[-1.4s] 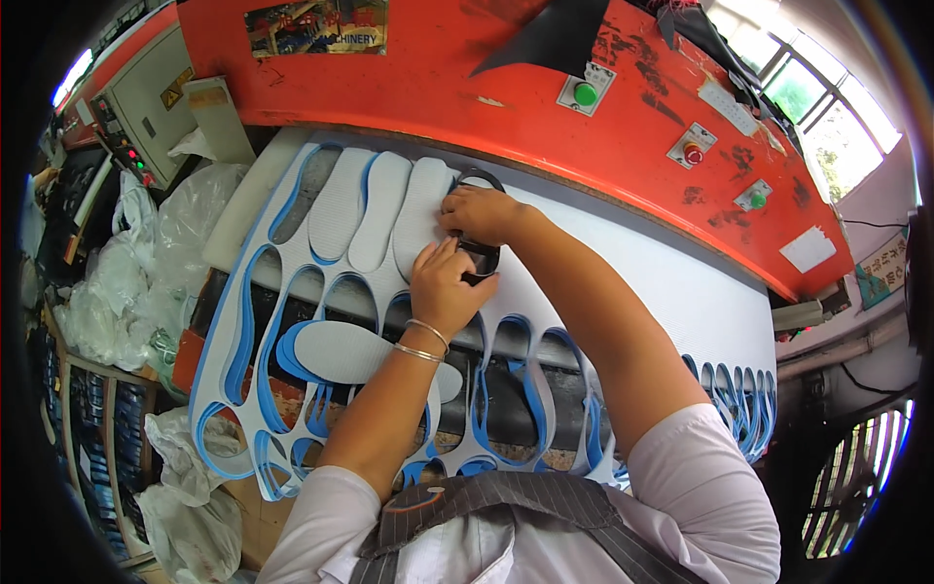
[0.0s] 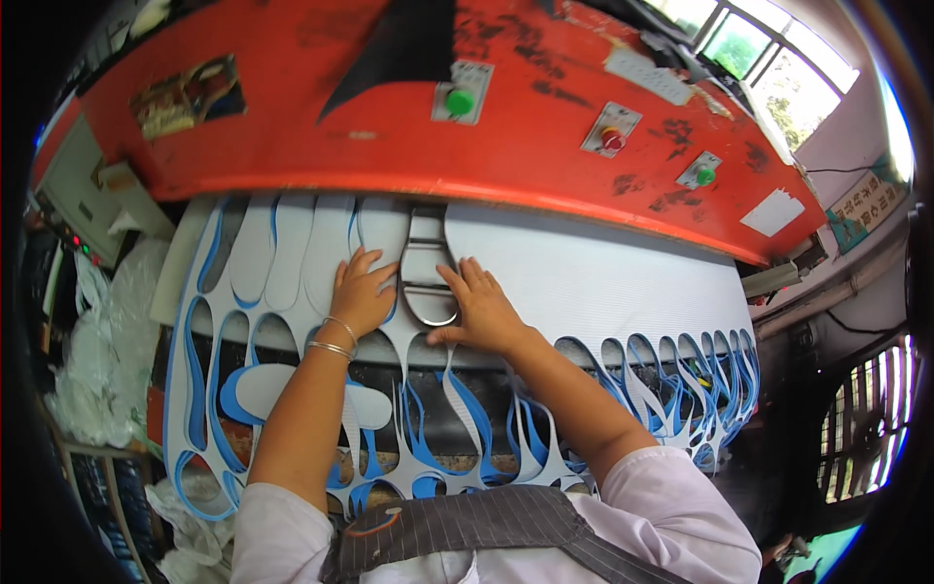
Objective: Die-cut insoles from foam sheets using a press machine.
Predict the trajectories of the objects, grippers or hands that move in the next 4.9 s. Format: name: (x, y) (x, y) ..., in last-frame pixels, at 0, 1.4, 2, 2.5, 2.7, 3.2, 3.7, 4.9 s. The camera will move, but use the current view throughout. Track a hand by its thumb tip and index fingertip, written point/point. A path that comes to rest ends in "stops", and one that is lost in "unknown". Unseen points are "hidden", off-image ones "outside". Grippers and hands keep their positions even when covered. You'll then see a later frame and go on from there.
metal insole-shaped cutting die: (428, 266) (426, 240) (432, 183) (448, 197) (497, 176) (480, 220) (482, 216) hidden
white and blue layered foam sheet: (467, 336) (455, 281) (476, 284) (476, 284) (476, 284) (476, 284) (471, 293) (499, 280)
left hand: (388, 290)/(394, 267) (429, 415)/(400, 415) (438, 243)/(429, 236) (437, 249)/(418, 213) (447, 254)/(436, 229) (444, 207)/(451, 190) (448, 198)/(453, 183) (504, 344)/(484, 362)
right hand: (436, 331)/(450, 265) (466, 447)/(484, 413) (416, 191)/(410, 188) (428, 197)/(429, 189) (506, 150)/(502, 145) (486, 209)/(508, 196) (472, 276)/(490, 235) (581, 347)/(575, 341)

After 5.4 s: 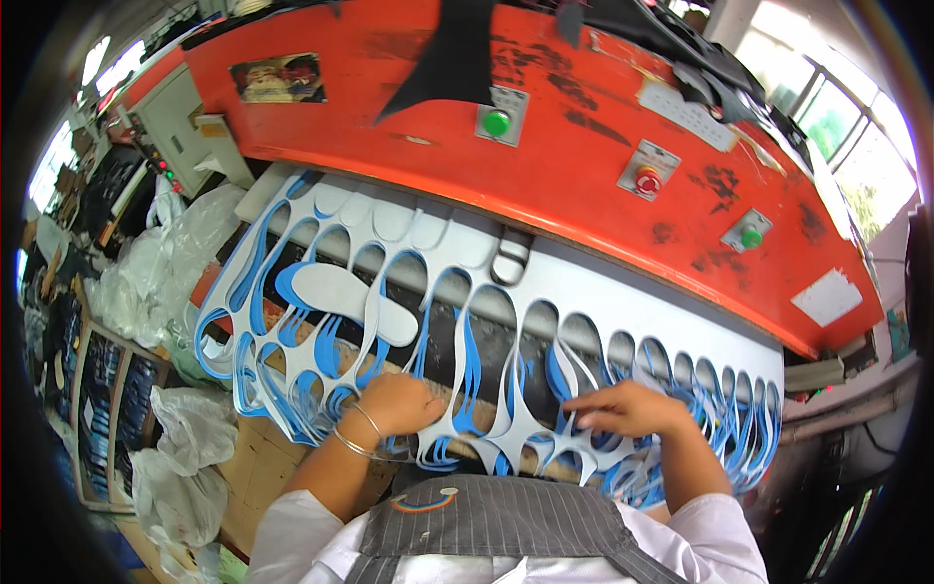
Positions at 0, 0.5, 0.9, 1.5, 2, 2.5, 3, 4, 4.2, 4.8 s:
metal insole-shaped cutting die: (511, 255) (496, 283) (490, 285) (583, 260) (538, 289) (538, 285) (595, 240) hidden hidden (610, 295)
white and blue layered foam sheet: (496, 314) (457, 330) (457, 330) (457, 330) (457, 330) (508, 346) (571, 273) (552, 288) (535, 290) (531, 329)
left hand: (441, 396)/(420, 401) (501, 354)/(481, 340) (507, 353)/(480, 306) (497, 337)/(488, 314) (499, 303)/(513, 286) (499, 298)/(514, 281) (542, 138)/(537, 147) (577, 361)/(556, 359) (568, 383)/(542, 384) (594, 373)/(591, 341)
right hand: (584, 426)/(570, 411) (494, 307)/(479, 291) (494, 290)/(490, 289) (587, 227)/(596, 222) (535, 345)/(553, 294) (522, 350)/(546, 302) (783, 224)/(810, 225) (608, 404)/(629, 382) (608, 426)/(637, 404) (609, 344)/(609, 336)

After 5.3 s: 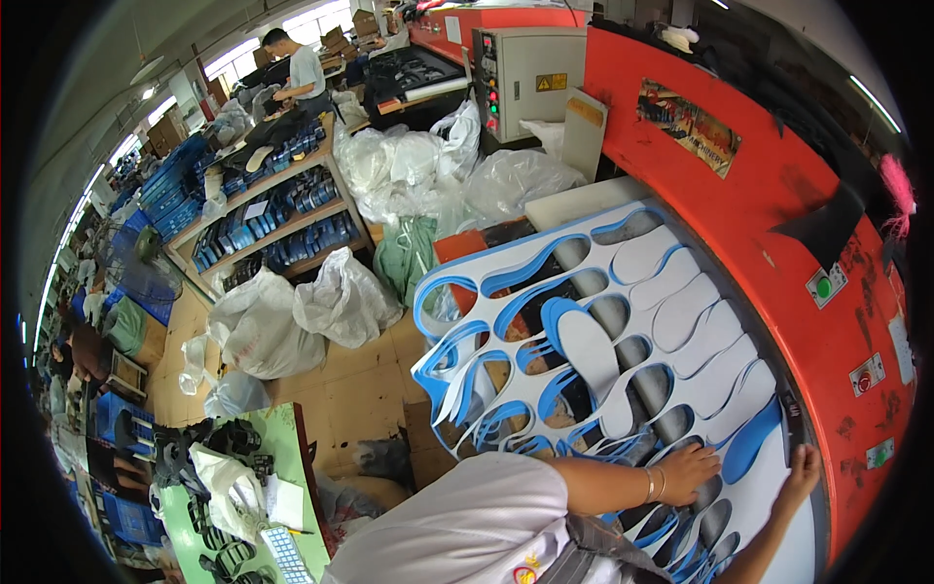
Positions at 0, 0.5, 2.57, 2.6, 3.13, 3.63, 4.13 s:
metal insole-shaped cutting die: (795, 431) (766, 482) (770, 477) (770, 477) (771, 457) (768, 505) (754, 520)
blue foam insole: (750, 441) (750, 441) (750, 441) (750, 441) (733, 372) (707, 401) (543, 367)
left hand: (691, 499)/(716, 466) (742, 504)/(779, 435) (662, 290)/(662, 277) (688, 307)/(691, 298) (755, 353)/(746, 346) (728, 389)/(715, 379) (715, 490)/(729, 460)
right hand: (801, 447)/(796, 454) (790, 502)/(786, 485) (740, 501)/(757, 490) (739, 501)/(756, 490) (739, 495)/(752, 483) (738, 530)/(759, 518) (749, 529)/(767, 522)

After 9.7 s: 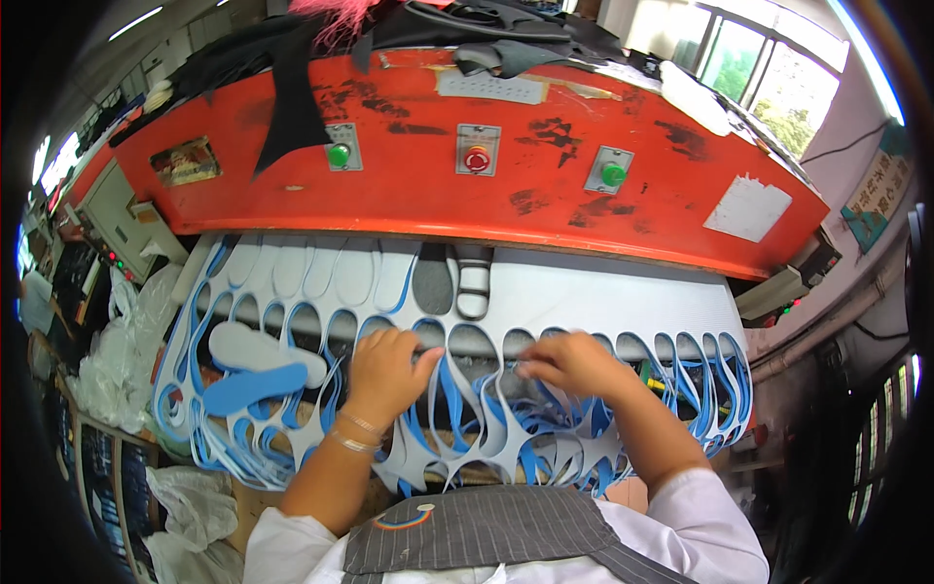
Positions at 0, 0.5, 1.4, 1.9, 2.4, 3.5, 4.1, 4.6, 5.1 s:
metal insole-shaped cutting die: (473, 282) (467, 282) (533, 292) (512, 293) (514, 309) (514, 309) (514, 309) (523, 304) (551, 301)
white and blue layered foam sheet: (467, 333) (456, 324) (456, 324) (477, 343) (469, 347) (454, 340) (415, 364) (431, 364) (431, 364)
left hand: (445, 361)/(418, 358) (485, 332)/(467, 327) (486, 297)/(497, 277) (476, 334)/(487, 312) (411, 254)/(413, 246) (431, 417)/(423, 417) (495, 402)/(484, 398) (557, 371)/(550, 365) (576, 362)/(545, 316)
right hand: (522, 370)/(520, 359) (464, 289)/(456, 285) (533, 263)/(543, 253) (516, 365)/(532, 314) (572, 279)/(597, 246) (505, 442)/(507, 429) (563, 386)/(561, 367) (545, 314)/(513, 299) (546, 284)/(542, 279)

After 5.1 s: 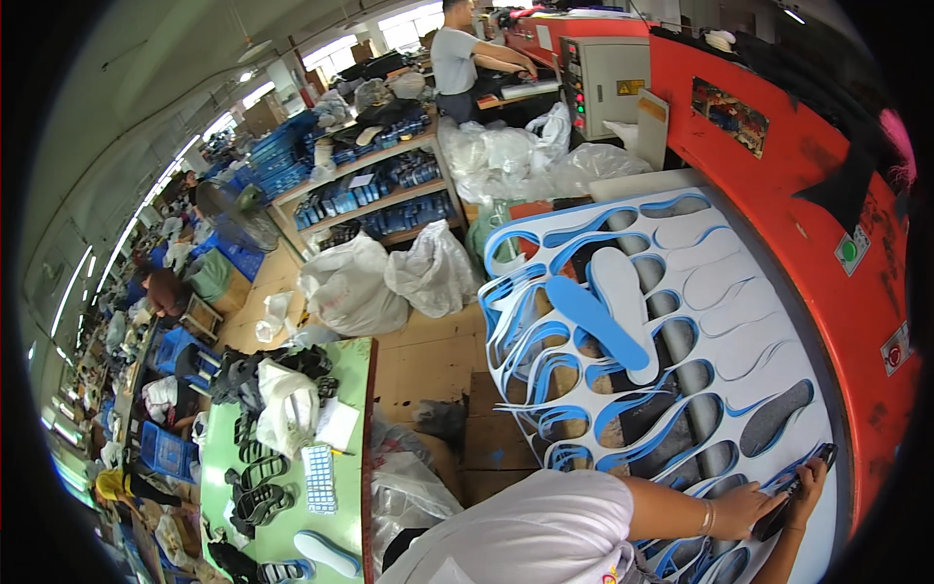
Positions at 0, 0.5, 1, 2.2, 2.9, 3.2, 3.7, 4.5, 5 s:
metal insole-shaped cutting die: (792, 489) (777, 520) (791, 490) (811, 511) stops
white and blue layered foam sheet: (693, 423) (693, 423) (693, 423) (693, 423) (711, 468) (713, 472) (737, 465) (752, 475) (752, 475)
left hand: (747, 539)/(787, 490) (780, 473)/(789, 464) (777, 458)/(790, 451) (791, 378)/(788, 379) (674, 561)/(680, 548) (667, 561)/(665, 548) (653, 559)/(652, 554) (711, 513)/(714, 507) (685, 496)/(692, 492)
right hand: (799, 479)/(803, 472) (797, 518)/(807, 511) (730, 518)/(765, 508) (784, 522)/(821, 519) (773, 575)/(781, 552) outside outside (688, 554)/(728, 500) (678, 561)/(720, 502)

